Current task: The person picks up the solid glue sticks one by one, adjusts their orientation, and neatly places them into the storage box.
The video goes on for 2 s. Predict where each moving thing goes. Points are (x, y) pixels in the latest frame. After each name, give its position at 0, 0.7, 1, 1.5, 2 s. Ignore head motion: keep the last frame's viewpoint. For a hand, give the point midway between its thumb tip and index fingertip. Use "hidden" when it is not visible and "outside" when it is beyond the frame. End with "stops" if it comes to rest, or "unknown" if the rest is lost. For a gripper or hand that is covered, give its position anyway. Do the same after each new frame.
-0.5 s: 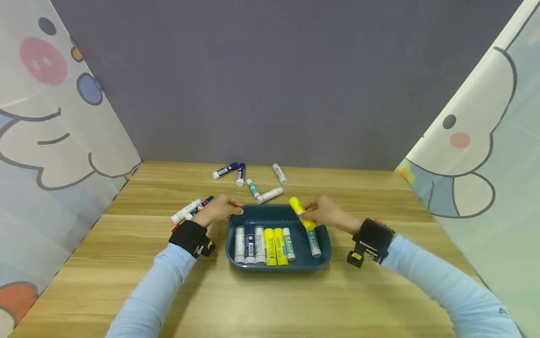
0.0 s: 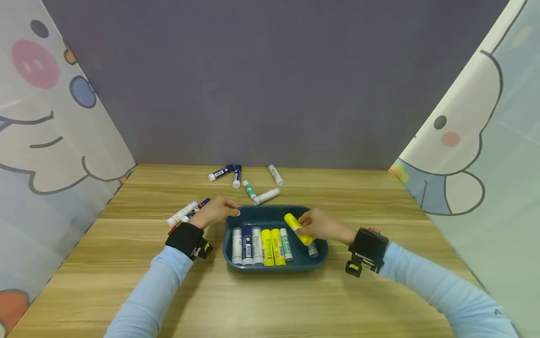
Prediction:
yellow glue stick: (298, 229) (297, 240) stops
right hand: (297, 231) (294, 241) (293, 239) (296, 227) (300, 207)

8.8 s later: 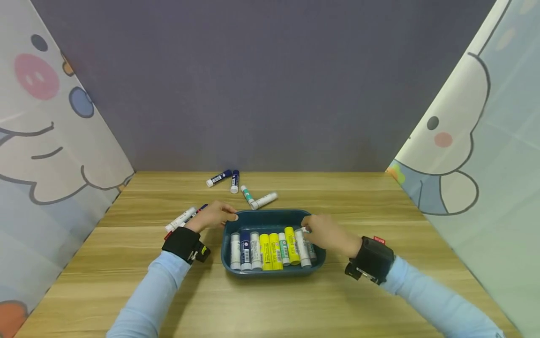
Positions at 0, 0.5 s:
right hand: (304, 234) (304, 212)

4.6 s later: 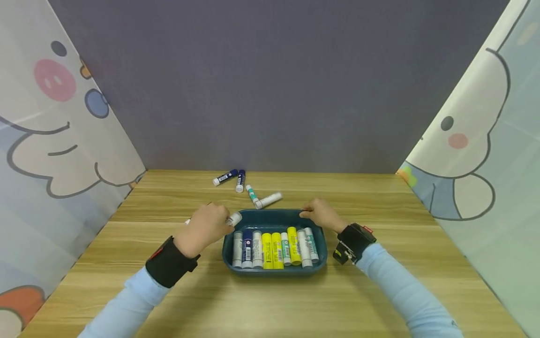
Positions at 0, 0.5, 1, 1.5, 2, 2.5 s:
white glue stick: (228, 223) (239, 239) (239, 250) stops
left hand: (223, 232) (239, 242) (241, 246) (240, 245) (238, 237) (222, 215)

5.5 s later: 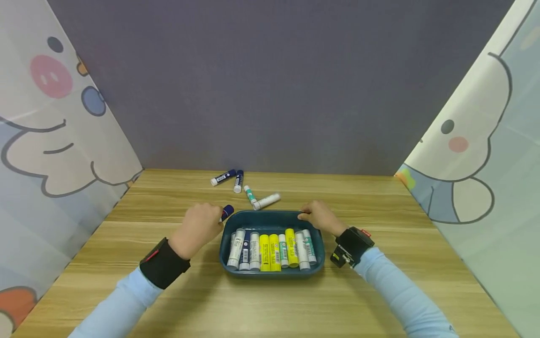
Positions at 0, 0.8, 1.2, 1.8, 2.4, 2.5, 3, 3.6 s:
navy glue stick with colorful label: (220, 219) hidden hidden hidden hidden hidden (249, 251) (249, 251)
left hand: (213, 226) (244, 251) (248, 252) (251, 255) (250, 251) (251, 249) (254, 216) (263, 193)

